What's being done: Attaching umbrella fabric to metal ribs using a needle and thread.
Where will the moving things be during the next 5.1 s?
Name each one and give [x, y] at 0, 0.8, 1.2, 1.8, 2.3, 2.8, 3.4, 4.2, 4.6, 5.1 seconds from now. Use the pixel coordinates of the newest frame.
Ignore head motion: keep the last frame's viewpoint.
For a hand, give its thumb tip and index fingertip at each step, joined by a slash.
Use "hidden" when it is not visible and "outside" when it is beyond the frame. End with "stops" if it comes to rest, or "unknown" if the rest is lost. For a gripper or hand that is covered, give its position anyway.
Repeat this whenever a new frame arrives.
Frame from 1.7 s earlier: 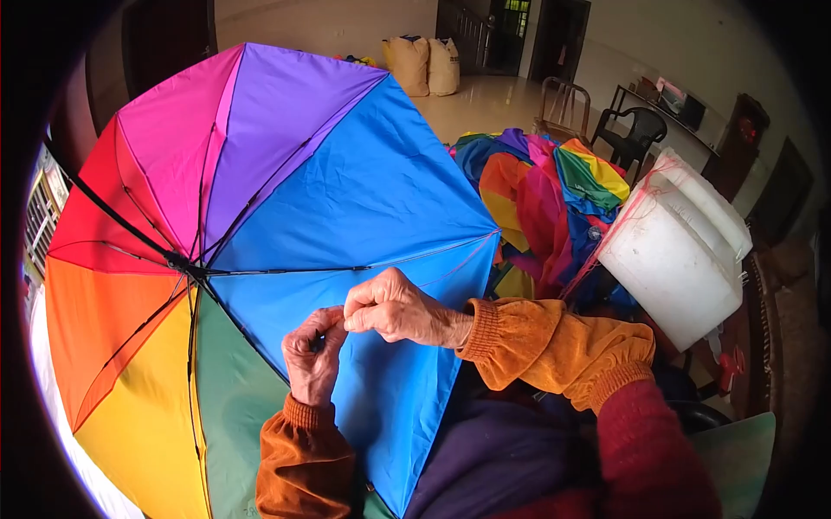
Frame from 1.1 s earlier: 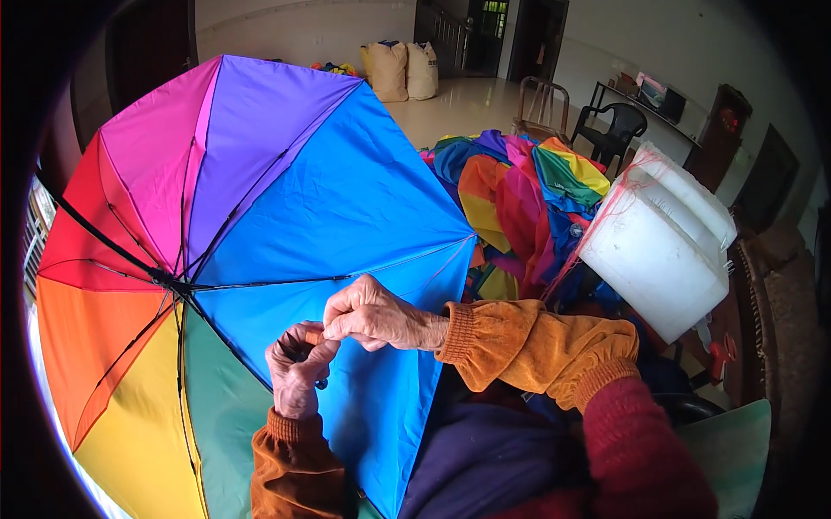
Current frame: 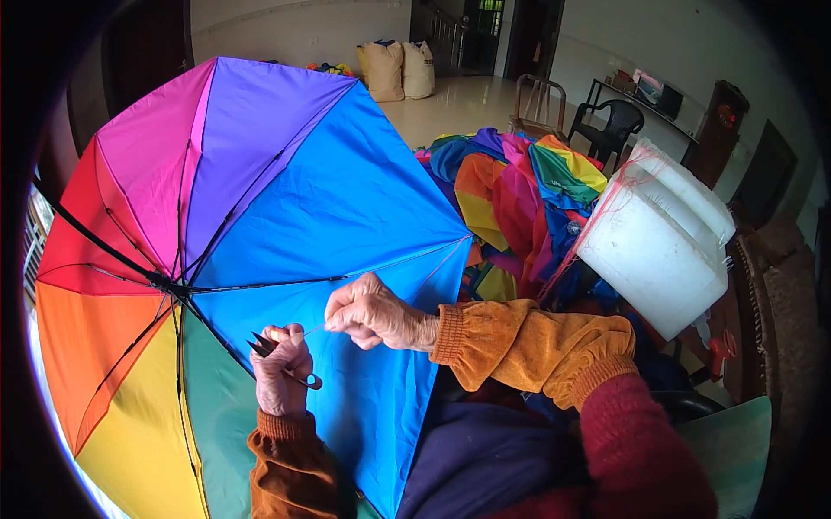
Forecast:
small black scissors: [273, 353] [269, 351] [264, 349] [291, 355] [301, 351] [325, 368] [308, 382] [228, 375] [216, 383] [231, 378]
needle with pink thread: [319, 327] [319, 325] [331, 321] [326, 334] [425, 276] [395, 302] [397, 311] [478, 227] [483, 221] [506, 185]
left hand: [294, 337]/[284, 346] [296, 338]/[289, 337] [292, 325]/[294, 327] [321, 338]/[322, 347] [328, 340]/[326, 351] [344, 348]/[343, 358] [314, 344]/[312, 354] [201, 342]/[205, 352] [186, 355]/[191, 358] unknown
right hand: [331, 322]/[340, 329] [333, 313]/[340, 321] [341, 310]/[344, 317] [332, 326]/[335, 331] [717, 150]/[673, 102] [430, 284]/[415, 272] [422, 308]/[425, 310] [498, 221]/[500, 228] [506, 214]/[508, 222] [525, 180]/[529, 186]

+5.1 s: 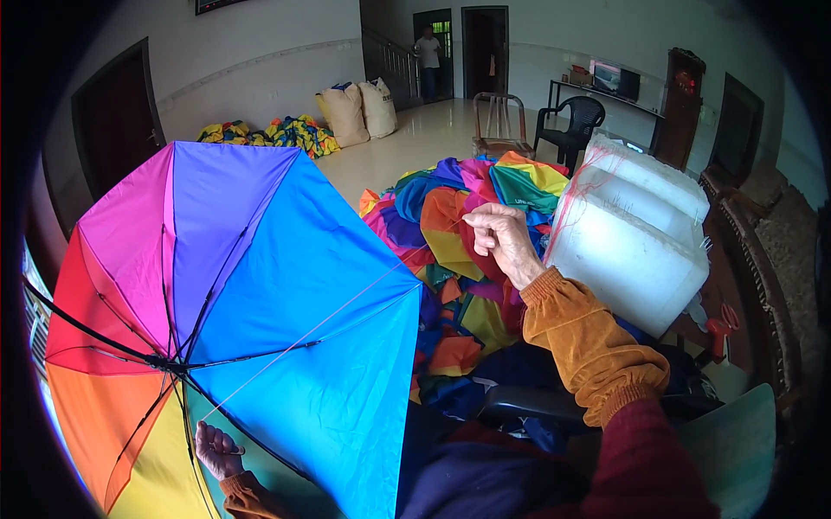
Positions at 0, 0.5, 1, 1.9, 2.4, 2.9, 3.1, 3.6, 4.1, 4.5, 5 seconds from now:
small black scissors: [235, 444] [253, 436] [401, 432] hidden hidden hidden hidden hidden hidden [303, 384] [286, 379]
needle with pink thread: [453, 226] [476, 209] [470, 237] [554, 216] [414, 288] [416, 297] [410, 295] [409, 284] [409, 254] [349, 327] [343, 381]
right hand: [471, 217]/[476, 222] [494, 189]/[497, 195] [482, 205]/[482, 210] [588, 129]/[582, 122] [423, 298]/[420, 307] [421, 300]/[431, 311] [418, 288]/[427, 301] [411, 281]/[422, 288] [404, 277]/[402, 271] [360, 361]/[337, 340] [349, 389]/[348, 388]

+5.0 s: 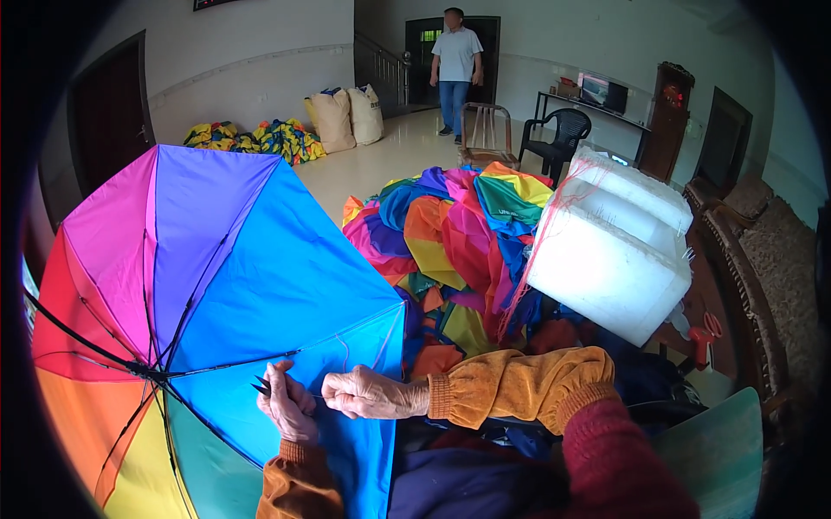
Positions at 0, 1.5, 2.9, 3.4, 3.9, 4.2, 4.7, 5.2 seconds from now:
small black scissors: [267, 391] hidden [199, 439] [181, 428] [182, 439] [193, 491] hidden hidden
needle with pink thread: [325, 393] [334, 397] [256, 386] [200, 414] [209, 366] [264, 275] [344, 190] [363, 159]
right hand: [330, 401]/[330, 400] [335, 399]/[342, 403] [259, 380]/[263, 390] [194, 409]/[208, 421] [196, 340]/[207, 353] [263, 226]/[265, 234] [371, 152]/[372, 156] [371, 122]/[368, 127]

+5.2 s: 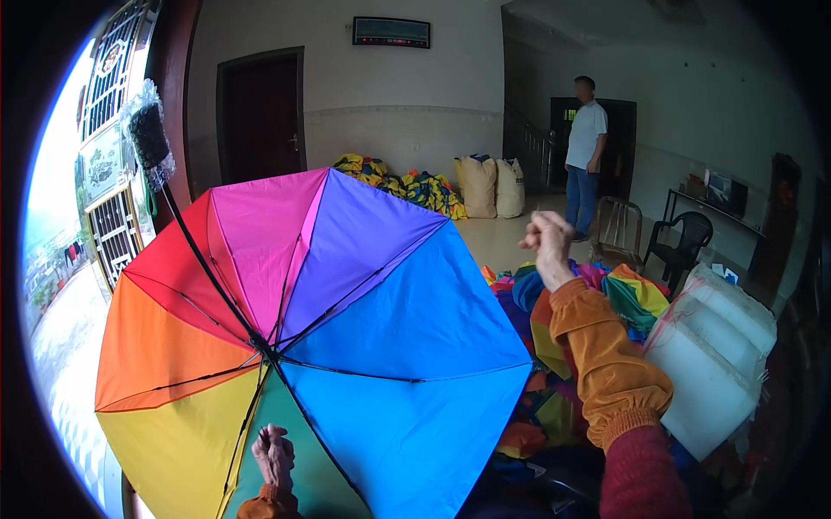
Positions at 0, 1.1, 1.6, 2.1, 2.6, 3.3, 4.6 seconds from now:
needle with pink thread: [522, 247] [412, 398] [417, 398] [422, 396] stops
left hand: [272, 428]/[282, 438] [293, 432]/[301, 436] [283, 432]/[296, 438] [289, 433]/[300, 441] [298, 434]/[306, 443] unknown
right hand: [534, 216]/[531, 220] [345, 412]/[346, 415] [342, 414]/[347, 420] [346, 415]/[347, 418] [343, 417]/[346, 421] [342, 422]/[346, 425] [343, 428]/[347, 429]

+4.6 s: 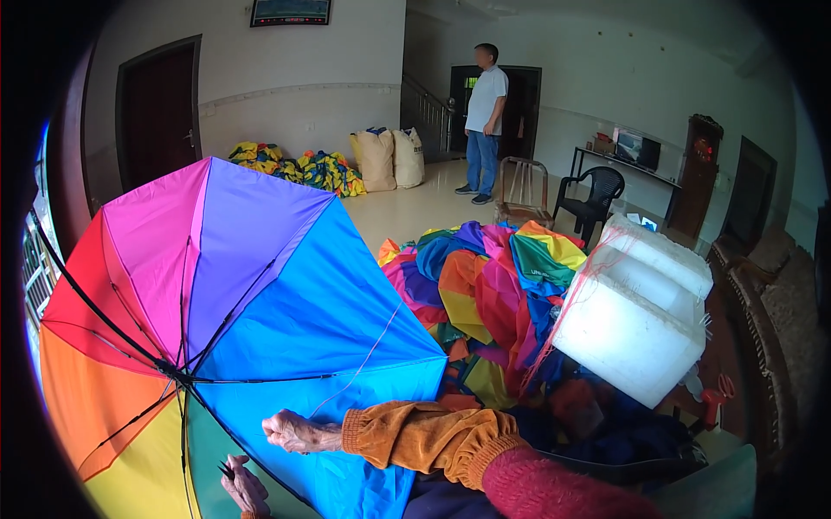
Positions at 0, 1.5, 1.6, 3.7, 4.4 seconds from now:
needle with pink thread: [345, 387] [347, 383] [347, 383] [348, 384] [322, 415]
left hand: [229, 458]/[241, 463] [256, 459]/[260, 469] [256, 459]/[260, 469] [229, 455]/[245, 467] [238, 473]/[243, 485]
right hand: [273, 441]/[277, 441] [280, 461]/[283, 456] [280, 461]/[283, 456] [280, 458]/[280, 453] [291, 453]/[296, 456]

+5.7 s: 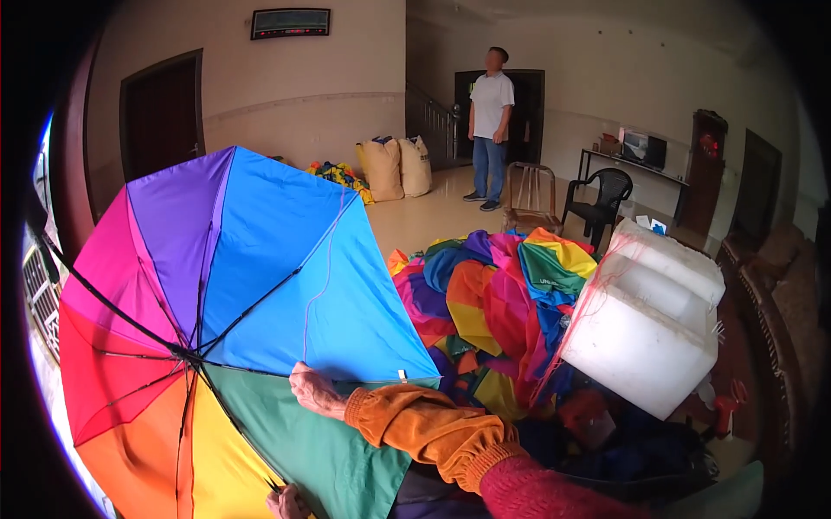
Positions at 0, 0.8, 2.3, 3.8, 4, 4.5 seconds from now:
small black scissors: [279, 492] [272, 484] [268, 498] [263, 488] [263, 485] [266, 491]
needle with pink thread: [306, 324] [297, 326] [311, 401] [302, 425] stops
left hand: [288, 484]/[293, 491] [283, 477]/[287, 484] [277, 487]/[283, 494] [271, 477]/[276, 479] [270, 472]/[274, 473] [265, 476]/[271, 480]
right hand: [295, 396]/[300, 397] [277, 383]/[281, 388] [300, 474]/[303, 472] [288, 468]/[292, 468] [283, 467]/[292, 470] [268, 463]/[285, 464]

